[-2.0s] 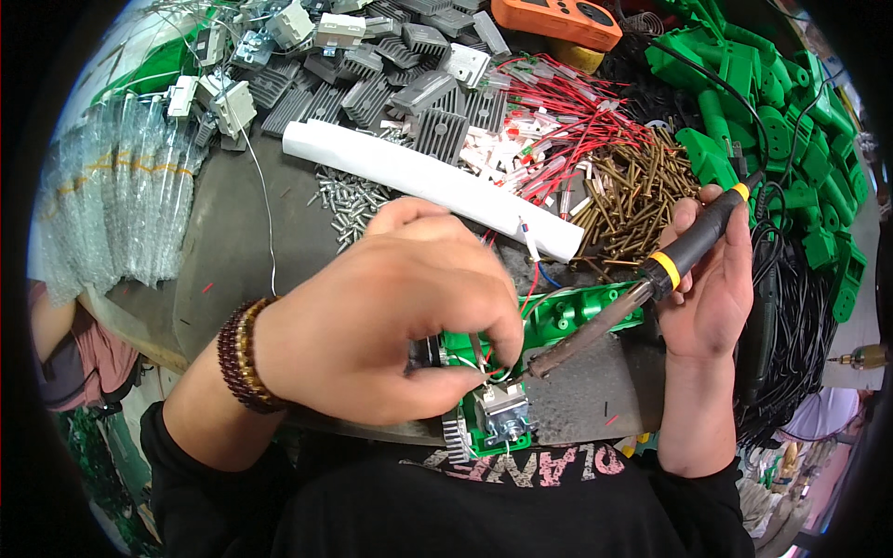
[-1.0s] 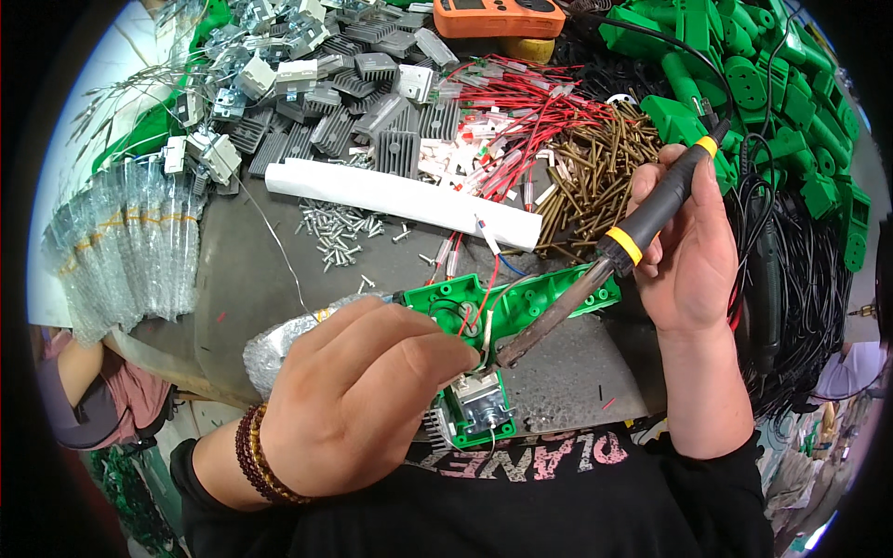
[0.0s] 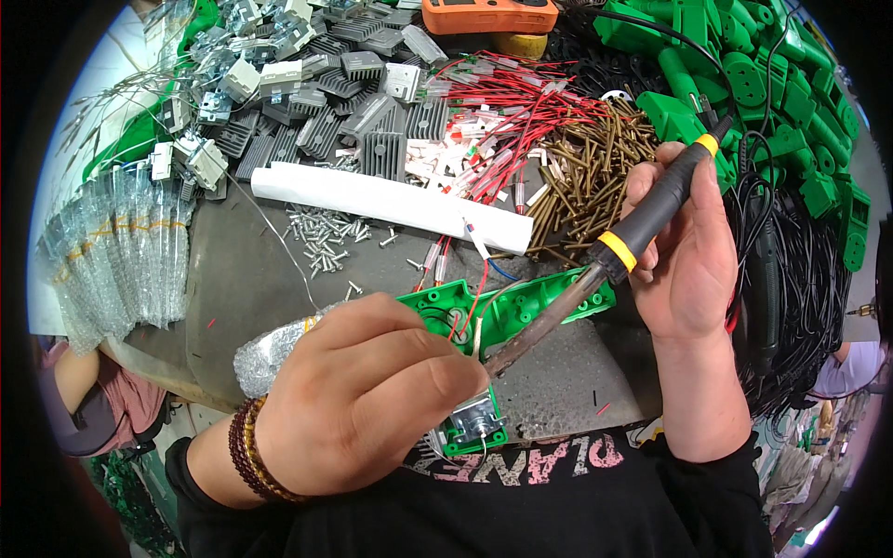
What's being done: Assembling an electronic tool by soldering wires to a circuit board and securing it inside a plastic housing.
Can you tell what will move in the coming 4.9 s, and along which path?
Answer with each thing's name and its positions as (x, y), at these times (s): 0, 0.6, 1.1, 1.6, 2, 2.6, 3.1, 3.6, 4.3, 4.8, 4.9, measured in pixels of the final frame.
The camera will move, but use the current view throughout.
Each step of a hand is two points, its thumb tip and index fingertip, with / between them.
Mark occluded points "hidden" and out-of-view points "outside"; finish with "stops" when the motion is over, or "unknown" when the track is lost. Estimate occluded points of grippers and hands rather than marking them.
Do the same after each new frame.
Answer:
black and yellow soldering iron: (617, 252) (611, 249) (619, 255) (622, 260) (633, 260) (643, 259) (637, 259) (722, 260) outside stops
thin solder wire: (287, 251) (265, 240) stops
black power cord with blue and brown leads: (500, 271) (501, 269) (508, 300) (509, 274) (513, 265) (515, 273) (516, 273) (519, 277) (514, 272) (532, 275) (532, 273)
left hand: (443, 389)/(468, 375) (498, 255)/(492, 234) (506, 294)/(502, 277) (448, 374)/(450, 356) (452, 369)/(456, 360) (450, 372)/(445, 367) (448, 375)/(446, 369) (458, 378)/(456, 371) (451, 377)/(448, 363) stops
right hand: (716, 162)/(661, 148) (708, 162)/(659, 152) (723, 164)/(670, 151) (728, 168)/(671, 147) (735, 174)/(676, 148) (745, 176)/(689, 146) (743, 175)/(683, 150) (827, 208)/(785, 153) (693, 28)/outside (500, 450)/(484, 413) (502, 445)/(487, 396)

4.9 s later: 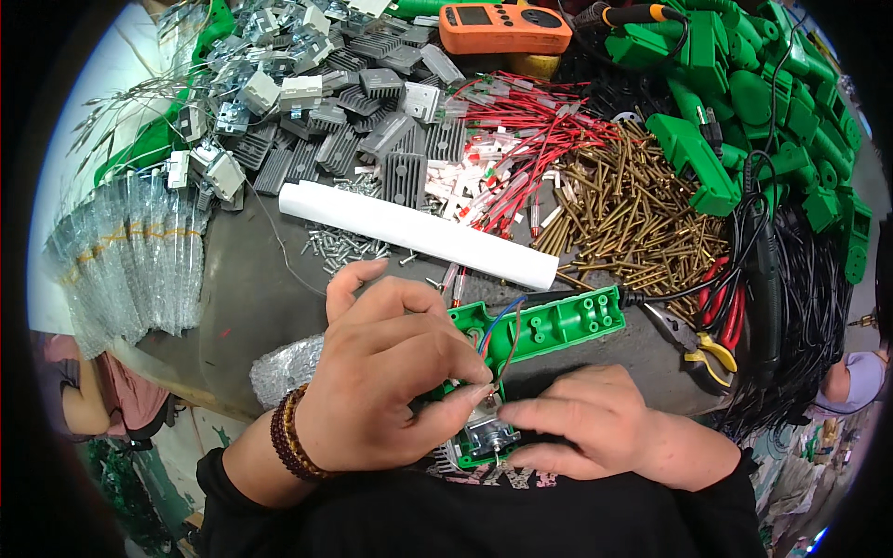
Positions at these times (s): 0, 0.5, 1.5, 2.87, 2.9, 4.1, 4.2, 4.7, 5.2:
green tool housing with bubble-wrapped plate: (483, 339) (482, 335) (494, 340) (481, 347) (481, 348) (484, 349) (464, 349) (456, 367) (460, 364)
metal and ceramic thermostat: (487, 428) (487, 425) (484, 433) (478, 434) (479, 435) (479, 434) (477, 424) stops
black power cord with blue and brown leads: (544, 294) (546, 297) (561, 292) (560, 299) (560, 299) (560, 299) (560, 299) (560, 299) (577, 290)
left hand: (465, 392)/(466, 384) (464, 394)/(463, 383) (465, 407)/(471, 397) (438, 418)/(441, 414) (435, 414)/(439, 409) (454, 422)/(451, 406) (435, 423)/(415, 395) (474, 486)/(458, 416) (474, 472)/(464, 405)
right hand: (513, 457)/(500, 411) (514, 425)/(502, 357) (524, 462)/(492, 452) (514, 457)/(485, 454) (514, 457)/(485, 453) (513, 456)/(495, 448) (511, 453)/(492, 439) (489, 452)/(488, 436) (642, 324)/(646, 306)

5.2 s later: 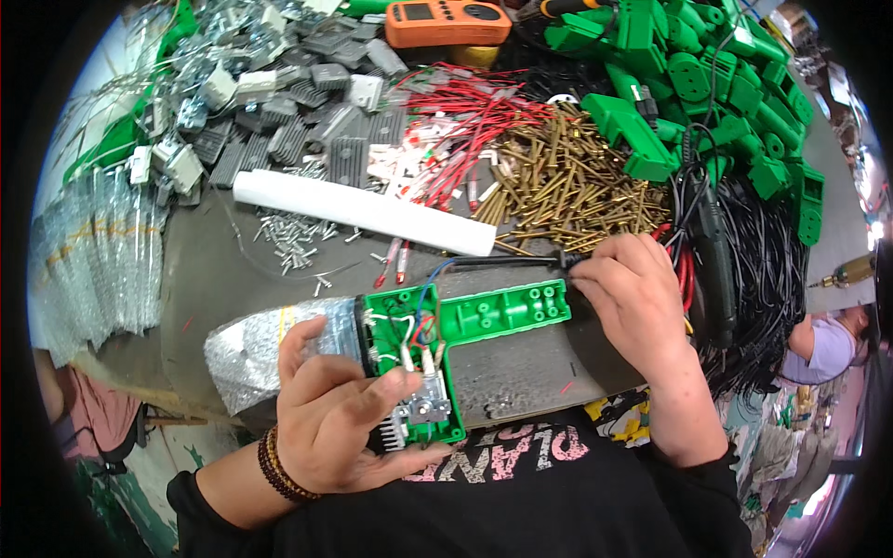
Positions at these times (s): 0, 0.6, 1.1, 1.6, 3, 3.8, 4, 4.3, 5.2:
black power cord with blue and brown leads: (516, 261) (501, 298) (493, 292) (567, 291) (570, 290) (506, 306) stops
green plastic housing cover: (628, 135) (628, 135) (628, 135) (628, 135) (628, 135) (628, 135) (627, 136) (626, 113) (682, 449)
left hand: (435, 447)/(412, 372) (429, 446)/(405, 361) (432, 443)/(409, 368) (438, 439)/(404, 365) (447, 420)/(404, 364) (424, 413)/(392, 363) (424, 406)/(402, 357) (423, 397)/(405, 352) (434, 397)/(407, 356)
right hand: (585, 288)/(586, 270) (585, 303)/(574, 284) (547, 325)/(534, 271) (441, 353)/(416, 321) (459, 348)/(429, 332) (598, 243)/(564, 210) (680, 159)/(650, 111) (655, 133)/(626, 87) (642, 453)/(611, 417)

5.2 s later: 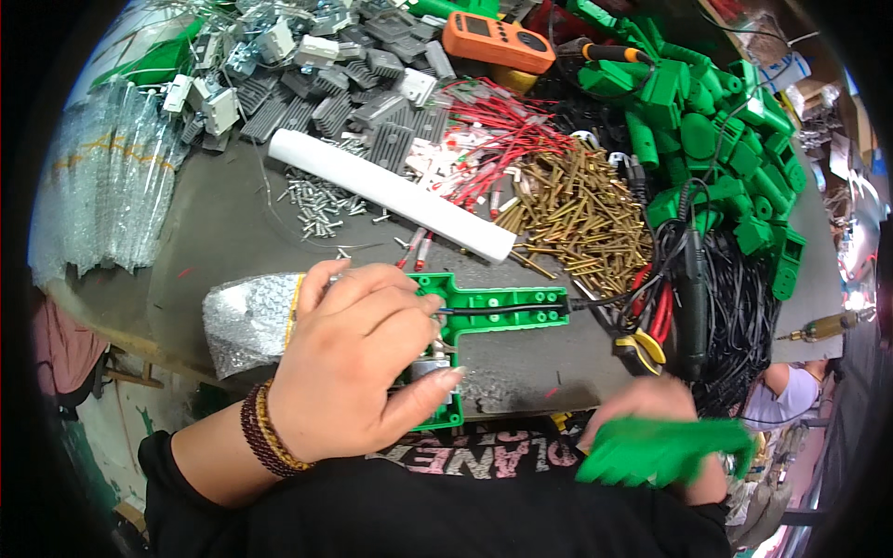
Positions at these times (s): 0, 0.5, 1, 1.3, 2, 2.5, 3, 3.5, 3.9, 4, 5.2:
green tool housing with bubble-wrapped plate: (435, 314) (441, 313) (430, 326) (408, 335) (410, 338) (403, 333) (397, 344) (404, 317) (415, 313) (406, 320) (446, 323)
green plastic housing cover: (663, 451) (685, 330) (486, 329) (464, 342) (444, 354) (454, 335) (443, 359) (431, 345) (439, 339) (439, 345) (483, 347)
left hand: (443, 380)/(426, 336) (446, 376)/(429, 335) (445, 369)/(428, 315) (414, 350)/(446, 240) (393, 415)/(462, 311) (400, 393)/(469, 311) (388, 371)/(457, 292) (413, 294)/(431, 270) (414, 287)/(426, 259) (432, 282)/(442, 255) (488, 265)/(530, 222)
right hand: (622, 456)/(595, 423) (631, 337)/(655, 220) (519, 324)/(536, 256) (503, 327)/(506, 274) (455, 436)/(431, 367) (433, 422)/(416, 425) (473, 457)/(424, 394) (487, 264)/(484, 287) (485, 264)/(502, 273) (559, 248)/(568, 249) (600, 392)/(602, 382)

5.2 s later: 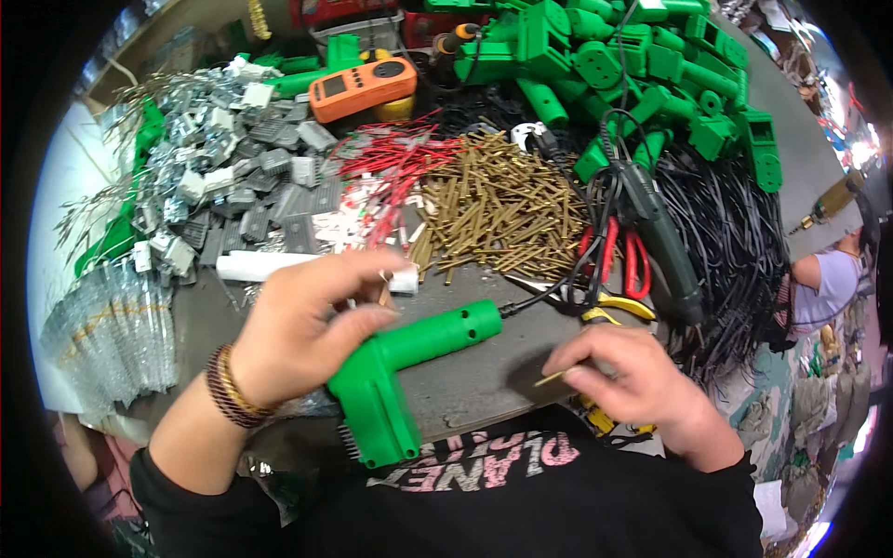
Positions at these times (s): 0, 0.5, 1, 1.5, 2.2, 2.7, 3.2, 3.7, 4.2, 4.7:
folded white paper strip: (300, 268) (300, 268) (312, 271) (287, 203) stops
long brass screw: (550, 378) (405, 375) (391, 380) stops
long brass screw: (385, 290) (379, 317) (374, 340) stops
left hand: (379, 309)/(394, 259) (403, 321)/(426, 282) (329, 306)/(324, 293) (291, 322)/(283, 313) (388, 480)/(385, 471) (378, 475)/(381, 462) (298, 366)/(293, 352) (288, 346)/(289, 336) (260, 320)/(256, 312) (335, 352)/(330, 341)
right hand: (558, 381)/(555, 371) (448, 388)/(428, 370) (435, 330)/(410, 303) (346, 276)/(327, 257) (444, 464)/(426, 451) (361, 310)/(352, 293) (400, 308)/(392, 297) (506, 359)/(484, 348) (356, 332)/(349, 319) (356, 290)/(349, 277)

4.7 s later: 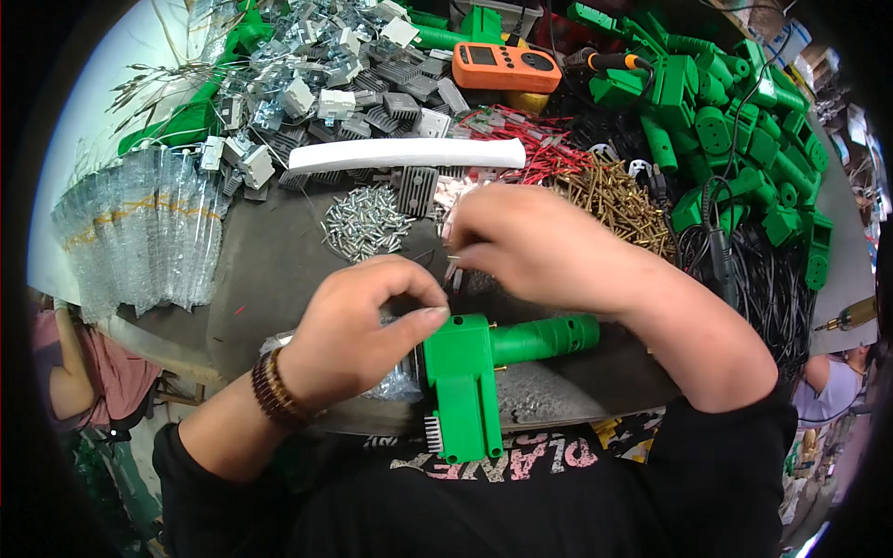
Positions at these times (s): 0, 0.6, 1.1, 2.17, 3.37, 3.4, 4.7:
green tool housing with bubble-wrapped plate: (427, 356) (427, 356) (473, 352) (471, 349) (469, 348) (466, 348) (485, 299)
green plastic housing cover: (465, 372) (465, 372) (512, 355) (510, 364) (502, 363) (501, 362) (546, 363)
black electric screwdriver: (723, 279) (723, 279) (719, 279) (771, 351) (744, 308) (738, 298) (647, 510)
left hand: (427, 321)/(424, 307) (478, 325)/(471, 302) (519, 377)/(558, 318) (527, 371)/(554, 319) (530, 369)/(550, 317) (531, 366)/(549, 315) (562, 299)/(557, 284)
right hand: (467, 264)/(464, 248) (565, 337)/(570, 321) (696, 310)/(717, 266) (693, 432)/(714, 279) (730, 417)/(698, 292) (731, 417)/(700, 305) outside/(571, 532)

